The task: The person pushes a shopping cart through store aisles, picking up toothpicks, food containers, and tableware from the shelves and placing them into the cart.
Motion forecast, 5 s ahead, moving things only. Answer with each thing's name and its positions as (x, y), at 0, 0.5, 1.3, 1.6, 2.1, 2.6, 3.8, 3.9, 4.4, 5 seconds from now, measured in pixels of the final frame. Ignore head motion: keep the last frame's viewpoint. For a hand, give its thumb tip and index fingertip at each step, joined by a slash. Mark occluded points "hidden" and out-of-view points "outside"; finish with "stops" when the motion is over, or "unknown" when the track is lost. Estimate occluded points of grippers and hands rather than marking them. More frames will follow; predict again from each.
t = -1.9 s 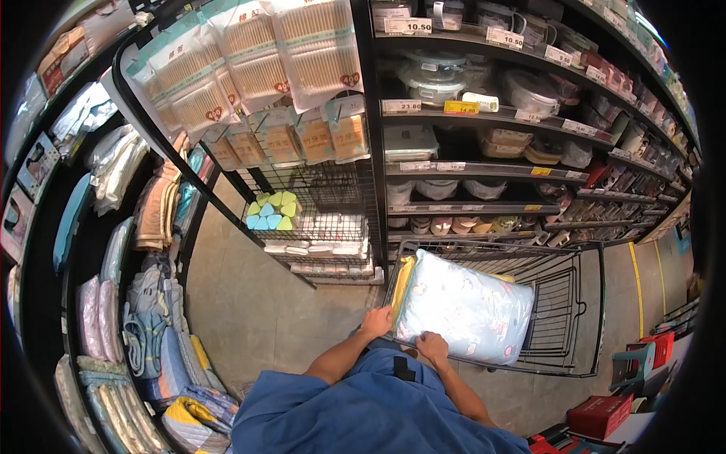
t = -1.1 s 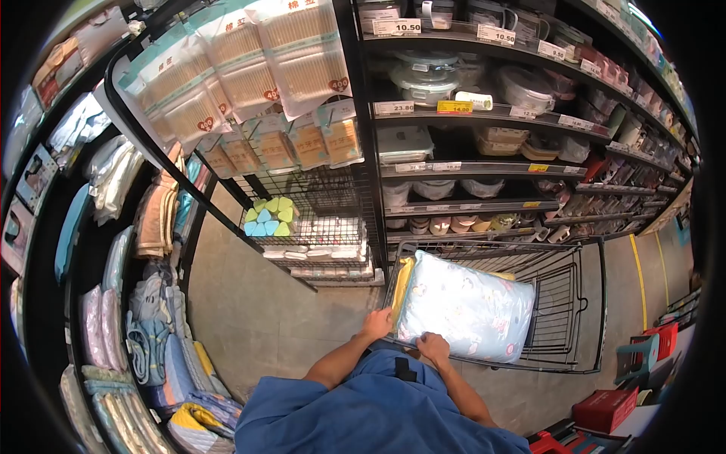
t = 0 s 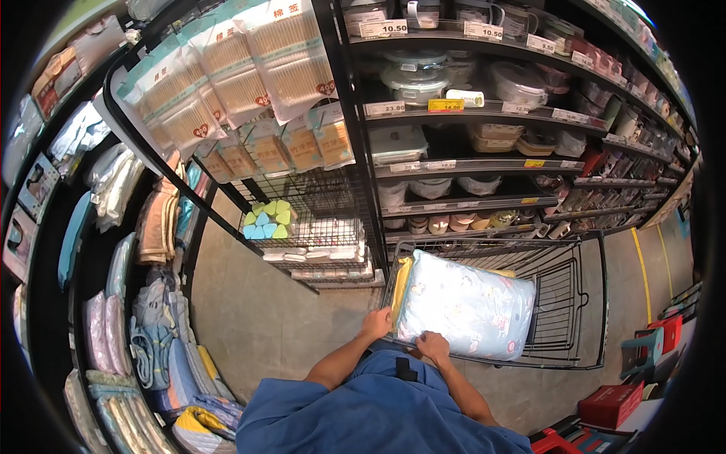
green-lidded toothpick holder: (282, 217) (282, 217) (282, 217) (282, 217) (282, 217) (282, 217) (302, 212) (319, 222) (437, 313) (428, 317)
left hand: (389, 317)/(390, 313) (390, 317)/(390, 314) (386, 320)/(390, 312) (384, 326)/(391, 308) (341, 296)/(342, 286) (266, 225)/(265, 219) (290, 219)/(302, 207) (304, 232)/(318, 219) (417, 316)/(433, 308) (420, 324)/(426, 322)
right hand: (418, 341)/(422, 341) (418, 340)/(423, 340) (420, 336)/(424, 338) (422, 335)/(427, 338) (405, 304)/(406, 306) (299, 228)/(300, 224) (309, 203)/(307, 209) (322, 221)/(324, 220) (432, 308)/(445, 310) (424, 318)/(437, 315)

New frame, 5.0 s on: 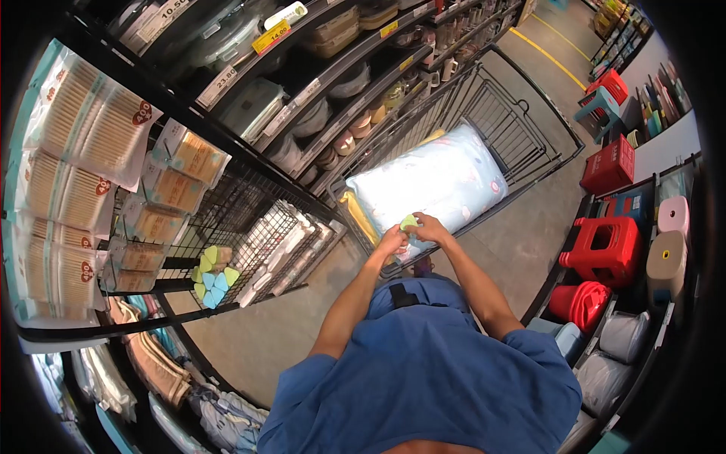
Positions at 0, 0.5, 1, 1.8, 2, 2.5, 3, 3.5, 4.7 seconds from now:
green-lidded toothpick holder: (408, 224) (443, 215) (442, 216) (445, 223) stops
flat pack of bamboo toothpicks: (153, 221) (153, 221) (153, 221) (153, 221) (155, 225) (148, 238) (154, 263) (361, 209) (395, 253)
left hand: (409, 235)/(411, 229) (447, 223)/(445, 223) (377, 262)/(379, 254) (173, 255)/(157, 250) (174, 240)/(154, 242) (174, 255)/(149, 253) (191, 275)/(161, 278) (368, 240)/(346, 222) (211, 274)/(202, 262)
right hand: (407, 227)/(414, 215) (442, 224)/(453, 213) (441, 217)/(450, 210) (201, 249)/(189, 228) (171, 239)/(170, 206) (174, 252)/(161, 222) (199, 276)/(172, 244) (381, 236)/(376, 207) (299, 235)/(273, 224)

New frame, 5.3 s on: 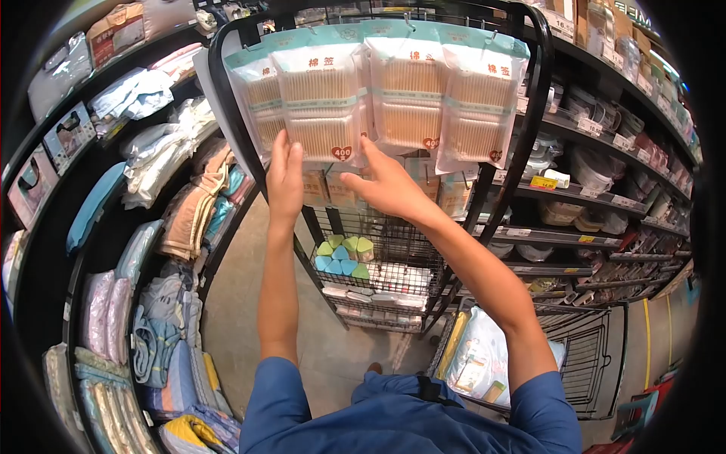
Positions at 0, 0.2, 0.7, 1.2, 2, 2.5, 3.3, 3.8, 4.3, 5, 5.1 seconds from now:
bag of cotton swabs: (321, 102) (320, 97) (408, 178) (487, 356) (478, 365) stops
flat pack of bamboo toothpicks: (386, 186) (386, 186) (386, 186) (386, 186) (386, 186) (386, 186) (386, 186) (386, 184) (388, 187) (367, 194) (368, 206)
left hand: (295, 146)/(287, 131) (299, 143)/(294, 125) (419, 252)/(397, 215) (474, 376)/(477, 363) (425, 345)/(425, 342) (421, 321)/(423, 316) (379, 236)/(373, 220) (382, 204)/(374, 188) (381, 209)/(377, 195) (373, 215)/(366, 198) (376, 225)/(371, 209)
right hand: (346, 175)/(363, 132) (340, 180)/(358, 136) (449, 279)/(474, 227) (469, 385)/(479, 383) (475, 356)/(477, 349) (455, 329)/(451, 315) (385, 255)/(399, 232) (381, 222)/(403, 203) (399, 215)/(415, 204) (385, 231)/(398, 202) (386, 246)/(400, 214)

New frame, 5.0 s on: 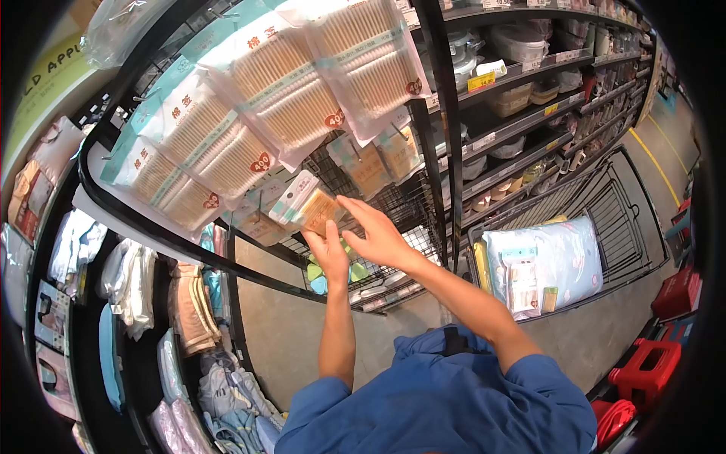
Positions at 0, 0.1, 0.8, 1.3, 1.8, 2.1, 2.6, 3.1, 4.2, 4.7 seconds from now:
bag of cotton swabs: (521, 281) (521, 281) (521, 281) (521, 281) (521, 281) (546, 266) (553, 274) (520, 283) stops
flat pack of bamboo toothpicks: (311, 208) (318, 219) (489, 305) (526, 305) (528, 288) (551, 277) (559, 286) (528, 281) (530, 282) (526, 292)
left hand: (330, 223)/(313, 210) (338, 231)/(323, 218) (483, 315)/(480, 308) (513, 321)/(513, 310) (524, 301)/(519, 301) (541, 300)/(534, 282) (545, 310)/(540, 289) (520, 300)/(509, 292) (526, 297)/(522, 286) (520, 309)/(518, 298)
right hand: (350, 233)/(345, 196) (360, 248)/(354, 208) (491, 323)/(491, 315) (529, 318)/(528, 312) (526, 294)/(536, 293) (547, 295)/(548, 289) (555, 301)/(559, 290) (528, 296)/(540, 289) (531, 297)/(539, 292) (527, 312)/(526, 304)

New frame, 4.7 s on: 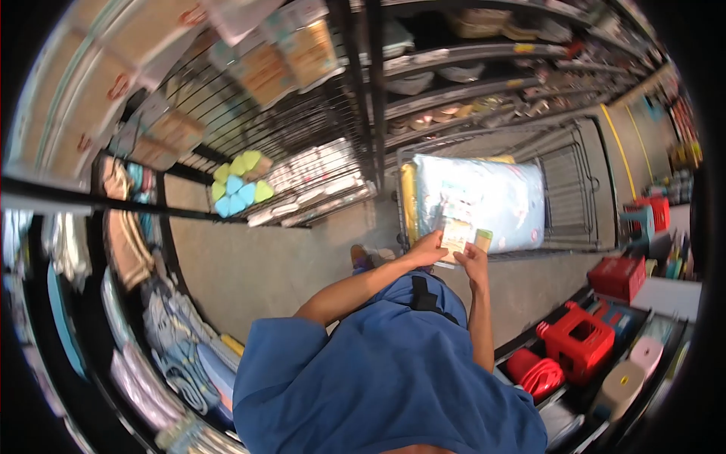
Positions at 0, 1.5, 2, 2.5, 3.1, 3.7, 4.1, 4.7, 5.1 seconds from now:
flat pack of bamboo toothpicks: (456, 233) (218, 137) (211, 114) (211, 114) (211, 114) (211, 114) (211, 114) (206, 94) (212, 97)
small white box with printed label: hidden hidden hidden (324, 199) (326, 200) (453, 220) (456, 228) stops
left hand: (447, 250)/(447, 236) (223, 169)/(202, 154) (260, 211)/(245, 200) (314, 217)/(304, 206) (322, 218)/(313, 206) (438, 239)/(439, 213) (437, 247)/(435, 224) (220, 113)/(194, 101) (283, 160)/(266, 141)
right hand: (455, 254)/(456, 244) (243, 158)/(238, 149) (316, 162)/(317, 146) (342, 197)/(344, 181) (338, 216)/(339, 194) (452, 248)/(462, 232) (461, 249)/(470, 238) (371, 217)/(366, 201) (404, 231)/(401, 218)

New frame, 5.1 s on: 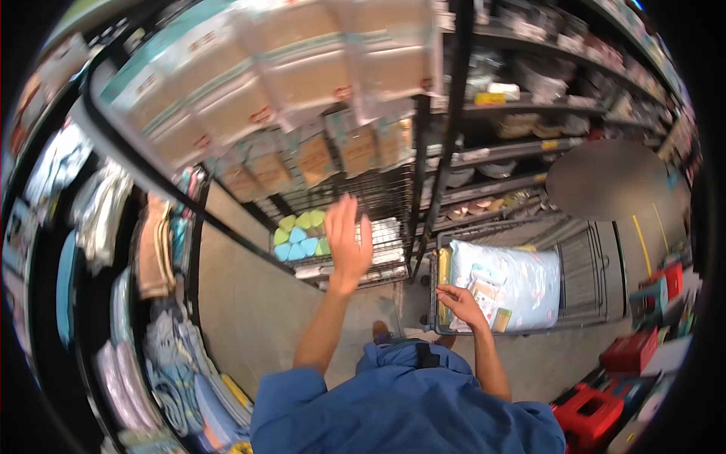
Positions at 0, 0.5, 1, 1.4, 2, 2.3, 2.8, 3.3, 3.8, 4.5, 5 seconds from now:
black wire shopping cart: (528, 281) (528, 281) (535, 285) (537, 276) (540, 271) (547, 268) (561, 259) (572, 255) (588, 245) (596, 235) (597, 232)
left hand: (368, 220)/(357, 202) (430, 323)/(428, 304) (444, 310)/(434, 295) (442, 311)/(426, 292) (446, 308)/(431, 290) (459, 306)/(448, 290) (487, 294)/(479, 282) (511, 284)/(504, 272) (540, 270)/(534, 259) (558, 258)/(553, 250) (563, 254)/(559, 246)
right hand: (441, 298)/(439, 288) (442, 335)/(446, 327) (517, 319)/(519, 315) (529, 316)/(532, 317) (533, 311)/(534, 313) (542, 306)/(543, 308) (562, 293)/(563, 296) (583, 279)/(583, 283) (596, 270)/(595, 271) (607, 260)/(606, 262) (610, 255)/(610, 258)

